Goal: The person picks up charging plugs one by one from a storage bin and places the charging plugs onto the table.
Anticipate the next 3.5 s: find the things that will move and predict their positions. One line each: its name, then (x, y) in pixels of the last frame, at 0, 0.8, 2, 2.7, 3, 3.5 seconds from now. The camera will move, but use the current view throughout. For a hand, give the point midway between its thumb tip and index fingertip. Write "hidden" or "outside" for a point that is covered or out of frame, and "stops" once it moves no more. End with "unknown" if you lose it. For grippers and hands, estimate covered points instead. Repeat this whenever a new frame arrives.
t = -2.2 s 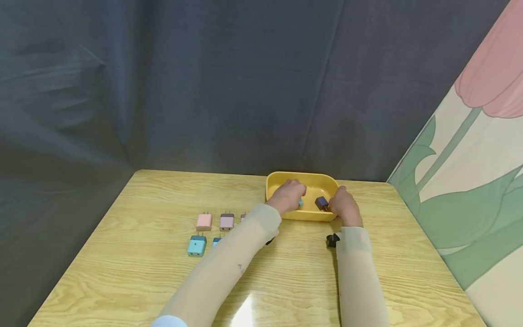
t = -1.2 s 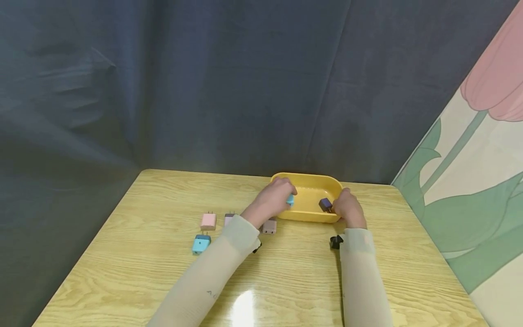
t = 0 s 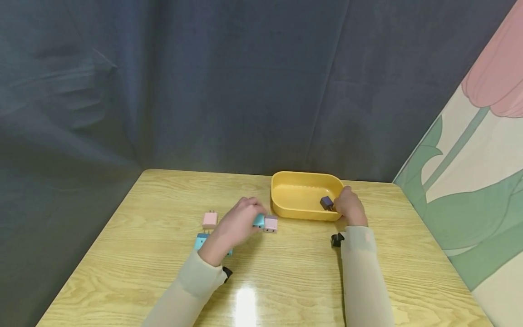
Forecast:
light blue charging plug: (259, 221) (252, 239) (253, 247) stops
left hand: (270, 223) (262, 242) (261, 254) (262, 254) (264, 253) (276, 189)

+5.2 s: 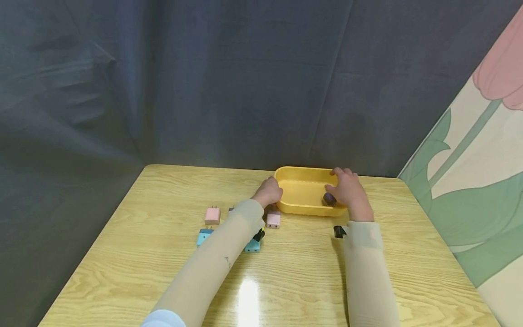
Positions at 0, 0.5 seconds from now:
right hand: (336, 180) (332, 194)

